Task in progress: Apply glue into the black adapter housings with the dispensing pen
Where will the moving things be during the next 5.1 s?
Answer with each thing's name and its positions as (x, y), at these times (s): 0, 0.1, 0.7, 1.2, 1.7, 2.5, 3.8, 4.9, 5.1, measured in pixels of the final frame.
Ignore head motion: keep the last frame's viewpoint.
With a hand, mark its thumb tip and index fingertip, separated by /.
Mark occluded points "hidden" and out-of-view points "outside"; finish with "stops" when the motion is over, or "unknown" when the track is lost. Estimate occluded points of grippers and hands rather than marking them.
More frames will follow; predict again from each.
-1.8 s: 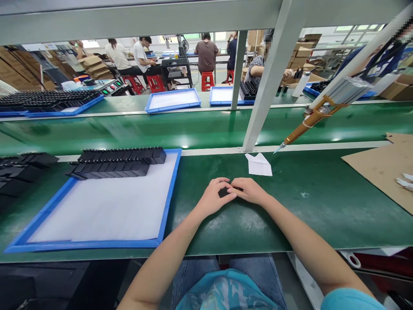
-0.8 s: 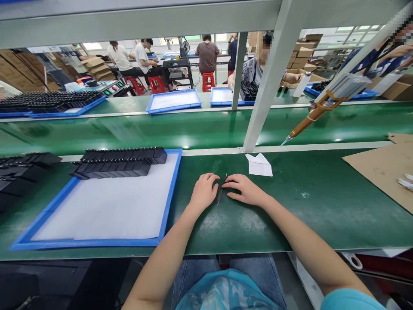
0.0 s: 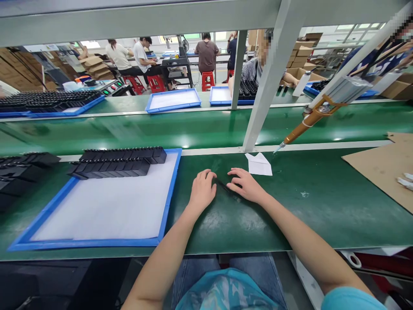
black tweezers: (222, 185) (225, 189) (222, 193) (223, 191) (225, 191) (223, 189) (222, 190) (227, 193) (226, 194)
left hand: (214, 185)/(217, 179) (212, 180)/(213, 174) (223, 193)/(221, 185) (221, 193)/(220, 180) (210, 179)/(212, 170) (212, 180)/(215, 173) (214, 182)/(217, 174) (213, 182)/(212, 173) (211, 176)/(208, 167)
right hand: (229, 185)/(230, 187) (232, 180)/(231, 184) (230, 190)/(224, 184) (228, 190)/(227, 187) (232, 181)/(228, 183) (229, 189)/(224, 190) (229, 189)/(224, 190) (232, 181)/(237, 195) (234, 179)/(233, 189)

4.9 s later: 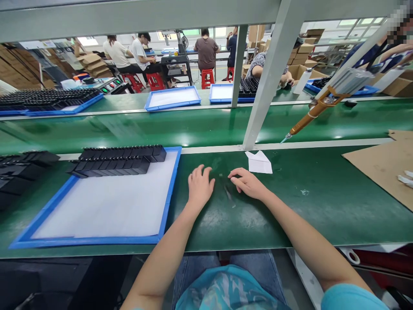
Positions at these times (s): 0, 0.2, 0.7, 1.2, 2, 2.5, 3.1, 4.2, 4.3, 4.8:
black tweezers: (227, 191) (227, 191) (223, 192) (222, 189) (226, 188) (229, 189) (227, 190) (222, 183) (224, 189) (228, 190)
left hand: (213, 180)/(213, 171) (211, 174)/(209, 165) (215, 179)/(214, 170) (226, 197)/(219, 190) (206, 173)/(206, 166) (211, 177)/(212, 170) (213, 179)/(214, 171) stops
right hand: (232, 179)/(238, 193) (234, 177)/(234, 187) (229, 188)/(226, 193) (228, 189)/(222, 191) (239, 172)/(239, 184) (235, 175)/(231, 182) (232, 180)/(228, 185) stops

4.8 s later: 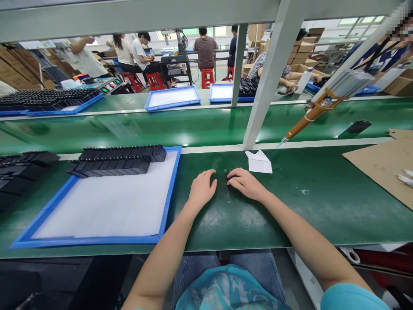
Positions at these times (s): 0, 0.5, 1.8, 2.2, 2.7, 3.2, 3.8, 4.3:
black tweezers: (228, 189) (223, 186) (220, 185) (221, 184) (221, 191) (225, 184) stops
left hand: (215, 180)/(216, 173) (215, 181)/(216, 175) (217, 189)/(217, 187) (222, 193)/(221, 185) (216, 182)/(218, 175) (226, 193)/(224, 184) (221, 190)/(222, 187) (221, 191)/(221, 188)
right hand: (230, 182)/(227, 186) (230, 182)/(227, 186) (228, 183)/(224, 181) (228, 184)/(224, 181) (226, 191)/(220, 189) (230, 185)/(224, 183) stops

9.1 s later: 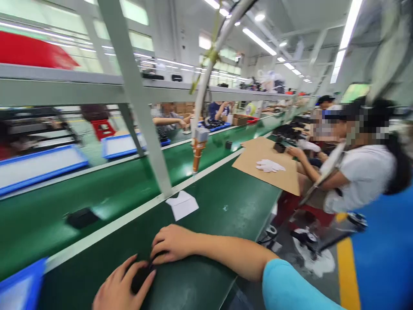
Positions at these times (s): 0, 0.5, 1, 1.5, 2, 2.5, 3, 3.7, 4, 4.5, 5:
black tweezers: (148, 266) (152, 265) (164, 221) stops
gold glue dispensing pen: (199, 150) (199, 150) (199, 150) (199, 150) (199, 155) (192, 192) (152, 270) (129, 296) (141, 284) (134, 294) outside
black adapter housing: (82, 218) (82, 218) (36, 238) (99, 252) outside outside outside outside outside outside outside
right hand: (154, 266)/(153, 258) (158, 260)/(154, 261) (173, 219)/(171, 221) (185, 194)/(186, 187) (201, 161)/(203, 152) (184, 200)/(187, 184) (168, 257)/(162, 230) (142, 288)/(147, 263) (147, 280)/(149, 254) (146, 279)/(148, 263) (138, 292)/(137, 264)

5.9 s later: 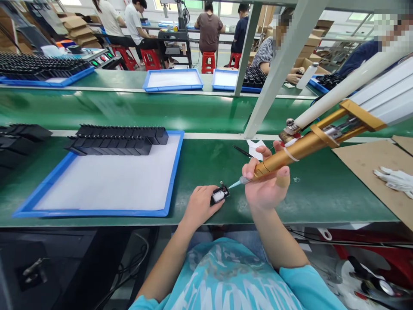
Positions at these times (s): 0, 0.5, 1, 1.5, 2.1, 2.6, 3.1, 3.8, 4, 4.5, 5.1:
gold glue dispensing pen: (297, 150) (297, 140) (300, 139) (301, 140) (294, 143) (296, 141) (296, 141) (295, 141) (290, 143) (296, 142) (290, 143)
black adapter housing: (219, 195) (218, 195) (220, 195) (217, 194) (207, 193) (205, 195) (155, 151) hidden hidden hidden hidden
black adapter housing: (309, 120) (309, 120) (309, 120) (309, 120) (309, 120) (309, 120) (309, 120) (187, 116) (182, 115) (199, 183) (207, 188)
left hand: (222, 199)/(219, 190) (221, 191)/(225, 183) (224, 194)/(226, 188) (219, 193)/(213, 175) (201, 179)/(207, 172) (197, 183)/(202, 173) (159, 153)/(157, 146) (193, 120)/(182, 102) (197, 119)/(187, 106) (213, 189)/(217, 168) (208, 183)/(208, 178)
right hand: (285, 165)/(275, 146) (286, 151)/(281, 138) (288, 150)/(291, 140) (289, 152)/(290, 140) (288, 149)/(291, 142) (288, 150)/(289, 143) (286, 152)/(293, 142) (285, 151)/(285, 143) (281, 151)/(282, 141) (284, 153)/(284, 145) (281, 151)/(280, 143)

